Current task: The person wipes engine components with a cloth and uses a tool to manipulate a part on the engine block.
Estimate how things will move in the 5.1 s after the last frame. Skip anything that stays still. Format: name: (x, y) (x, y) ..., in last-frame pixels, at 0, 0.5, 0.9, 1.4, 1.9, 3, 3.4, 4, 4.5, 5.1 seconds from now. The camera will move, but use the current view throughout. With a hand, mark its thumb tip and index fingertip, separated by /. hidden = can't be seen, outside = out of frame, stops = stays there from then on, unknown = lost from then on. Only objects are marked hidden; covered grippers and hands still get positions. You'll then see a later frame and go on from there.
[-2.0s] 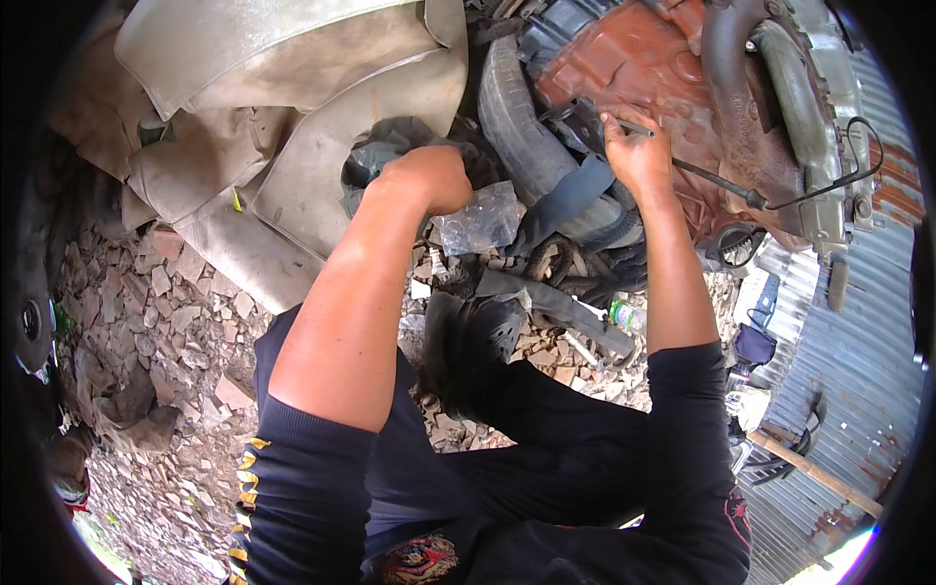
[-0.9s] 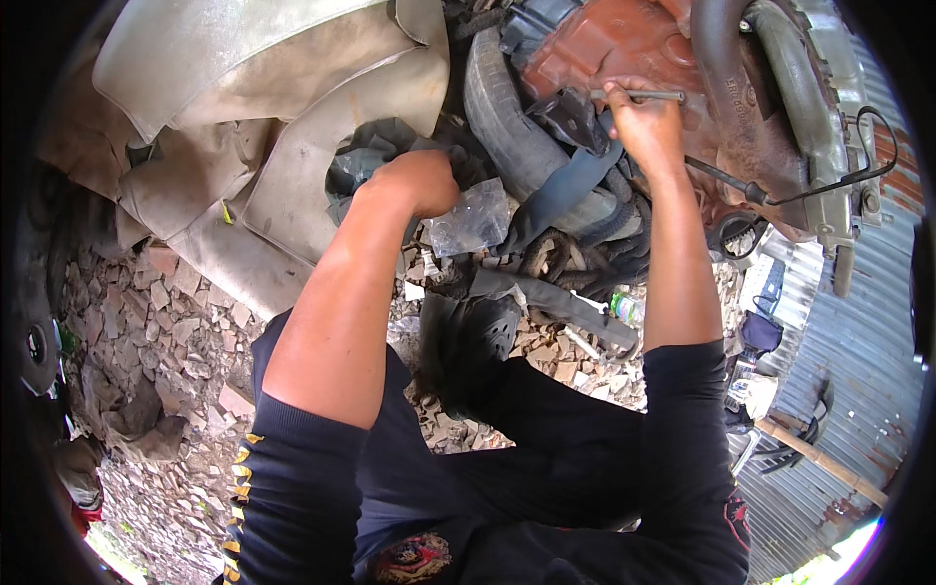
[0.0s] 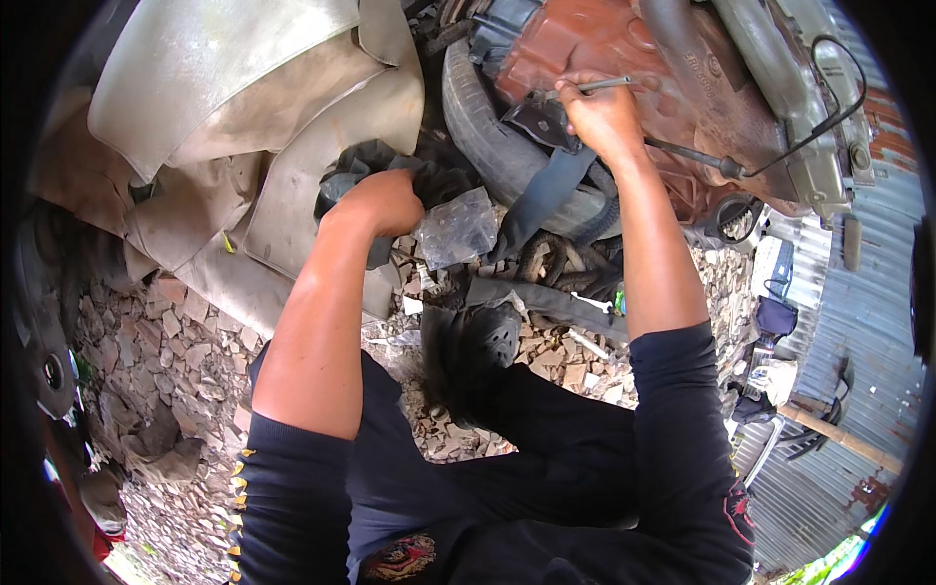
slim metal pick tool: (588, 86) (587, 99) (590, 105) (588, 101) (580, 106) (639, 132) (641, 152) (579, 142) (564, 116) (615, 95)
dark grey-green cloth rag: (358, 173) (364, 170) (363, 173) (366, 171) (361, 173) (372, 186) (373, 175) (393, 160) (376, 157) (288, 234)
left hand: (404, 206)/(409, 188) (412, 209)/(414, 189) (408, 206)/(410, 188) (407, 208)/(411, 190) (412, 206)/(413, 191) (452, 182)/(441, 158) (436, 158)/(422, 114) (356, 137)/(313, 49) (316, 92)/(321, 6) (236, 101)/(273, 37)
right hand: (559, 82)/(555, 87) (556, 90)/(554, 95) (562, 93)/(556, 98) (570, 90)/(563, 95) (559, 95)/(548, 102) (604, 117)/(605, 118) (620, 135)/(611, 128) (576, 118)/(568, 109) (556, 104)/(552, 101) (579, 92)/(577, 101)

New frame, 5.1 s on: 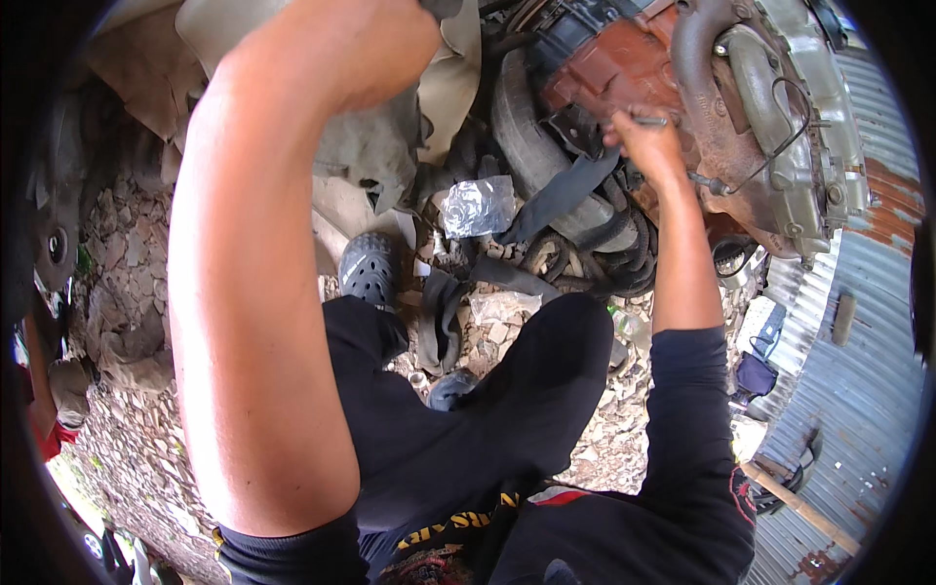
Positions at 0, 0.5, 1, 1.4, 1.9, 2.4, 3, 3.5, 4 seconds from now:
slim metal pick tool: (641, 121) (626, 95) (611, 109) (637, 145) (664, 270) (658, 284) (640, 257) (641, 261) (627, 241)
dark grey-green cloth rag: (373, 143) (380, 155) (389, 159) (426, 141) (476, 130) (507, 142) (506, 139) (498, 144) (491, 157)
left hand: (377, 34)/(404, 2) (399, 39)/(424, 12) (412, 42)/(431, 15) (437, 72)/(452, 33) (524, 66)/(526, 67) (540, 98)/(526, 87) (524, 102)/(512, 94) (534, 97)/(522, 94) (518, 112)/(505, 106)
right hand: (611, 112)/(608, 121) (599, 103)/(607, 112) (596, 112)/(606, 120) (619, 126)/(611, 116) (648, 253)/(649, 241) (650, 272)/(652, 262) (631, 244)/(632, 234) (631, 246)/(633, 235) (619, 229)/(619, 221)

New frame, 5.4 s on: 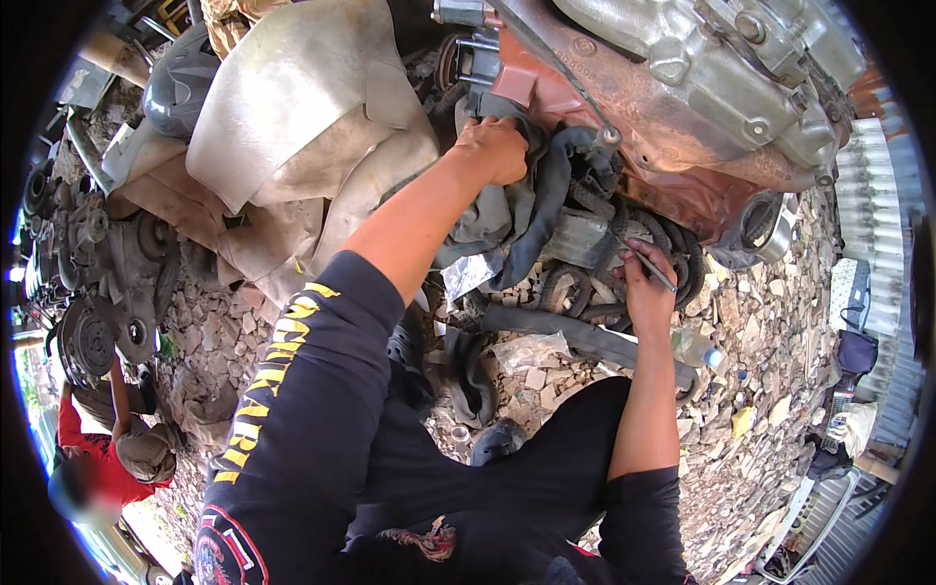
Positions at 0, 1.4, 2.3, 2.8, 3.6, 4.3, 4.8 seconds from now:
dark grey-green cloth rag: (490, 202) (479, 212) (488, 211) (480, 187) (473, 178) (467, 190) (474, 199)
left hand: (510, 160)/(512, 158) (535, 195)/(504, 168) (523, 195)/(504, 170) (519, 176)/(506, 158) (518, 172)/(514, 168) (508, 180)/(509, 165) (508, 184)/(509, 178)

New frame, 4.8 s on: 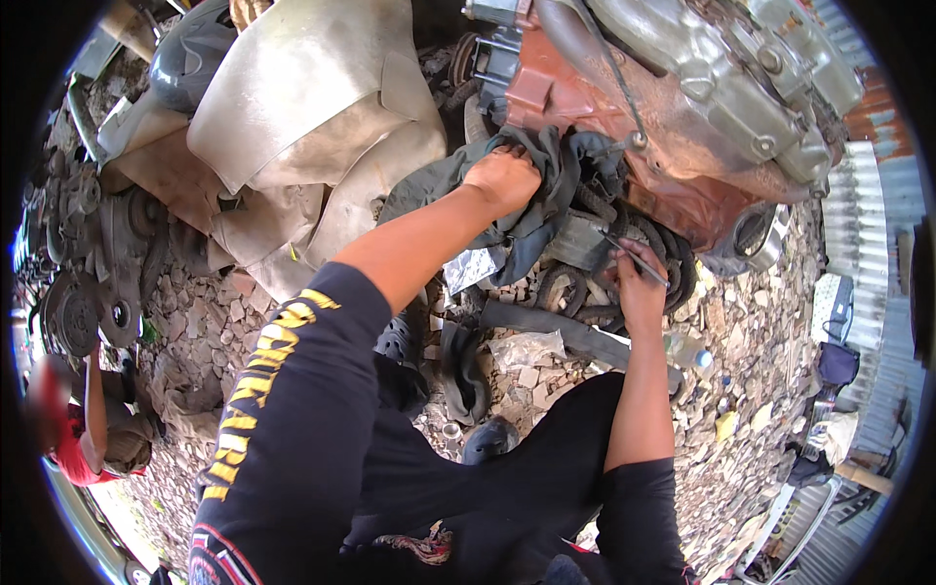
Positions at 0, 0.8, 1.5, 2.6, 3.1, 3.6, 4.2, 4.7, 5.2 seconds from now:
slim metal pick tool: (636, 259) (631, 257) (629, 257) (637, 264) (630, 258) (604, 241) (641, 261) (650, 274) (626, 257)
dark grey-green cloth rag: (483, 197) (496, 207) (422, 183) (447, 205) (447, 205) (481, 212) (490, 206) (495, 208) (423, 253)
left hand: (517, 185)/(518, 180) (511, 190)/(515, 183) (403, 99)/(426, 93) (488, 138)/(474, 137) (491, 137)/(468, 133) (534, 133)/(505, 123) (496, 154)/(495, 152) (527, 163)/(522, 149) (451, 208)/(421, 194)
right hand: (621, 253)/(619, 243) (612, 251)/(610, 240) (615, 252)/(613, 241) (624, 250)/(620, 241) (617, 249)/(613, 239) (593, 234)/(589, 223) (630, 251)/(625, 239) (638, 266)/(635, 255) (617, 233)/(610, 226)

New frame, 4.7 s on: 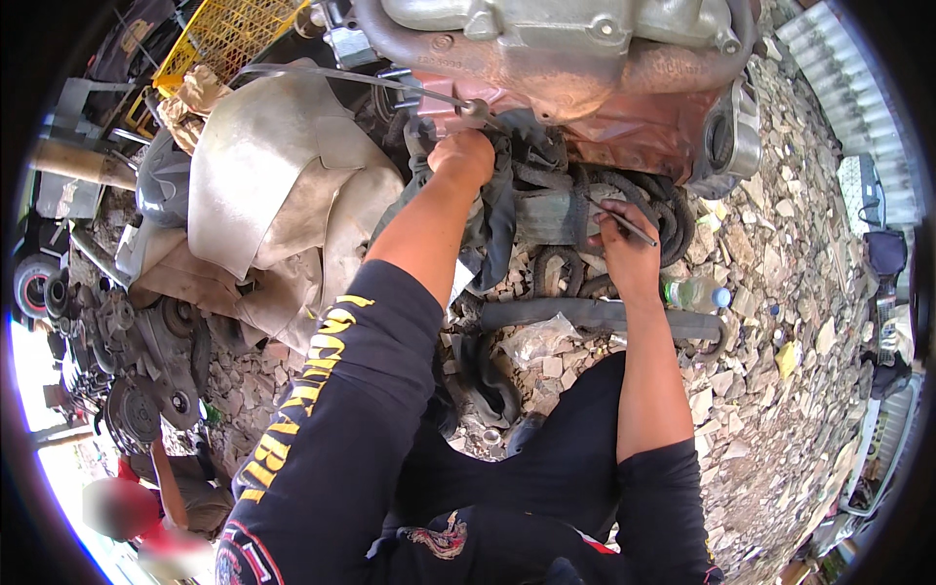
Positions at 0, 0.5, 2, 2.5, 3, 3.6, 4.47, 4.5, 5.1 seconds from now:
slim metal pick tool: (623, 222) (585, 214) (524, 105) (489, 132) (491, 137) (487, 124) (466, 138) (486, 121) (501, 103)
dark grey-green cloth rag: (461, 212) (403, 275) (395, 276) (352, 271) (364, 264) (376, 270) stops
left hand: (472, 160)/(466, 149) (409, 228)/(387, 224) (469, 294)/(483, 289) (389, 306)/(401, 304) (398, 303)/(405, 303) (430, 300)/(435, 301) (424, 298)/(432, 299) stops
right hand: (606, 218)/(601, 207) (563, 194)/(556, 189) (497, 114)/(508, 115) (463, 129)/(474, 125) (473, 132)/(480, 124) (465, 117)/(474, 111) (466, 121)/(473, 114) (466, 120)/(472, 114) (475, 98)/(490, 97)

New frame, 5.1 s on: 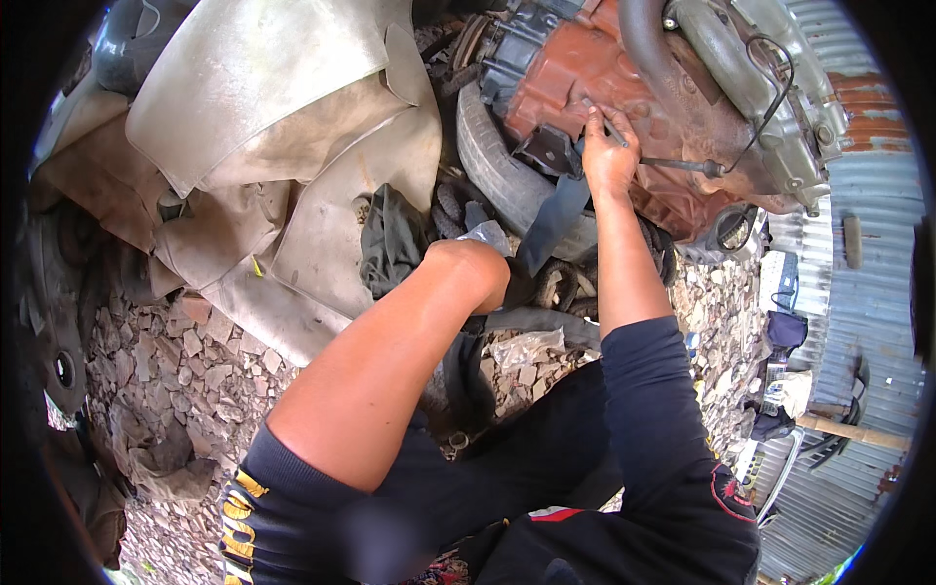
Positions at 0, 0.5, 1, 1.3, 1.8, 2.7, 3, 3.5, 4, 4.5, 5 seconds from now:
slim metal pick tool: (608, 126) (598, 107) (560, 57) (573, 64) (584, 94) (582, 104) (595, 118) stops
left hand: (464, 297)/(462, 296) (466, 295)/(466, 295) (465, 295)/(470, 293) (464, 295)/(470, 291) (477, 306)/(487, 287) (471, 302)/(477, 293) (470, 300)/(474, 296) (460, 289)/(453, 290) stops
right hand: (591, 108)/(595, 112) (587, 100)/(595, 107) (546, 71)/(557, 68) (549, 75)/(560, 76) (574, 93)/(587, 98) (570, 86)/(565, 105) (571, 104)/(569, 107) (581, 104)/(590, 105) (583, 106)/(588, 103) (592, 102)/(597, 95) (579, 103)/(582, 97)

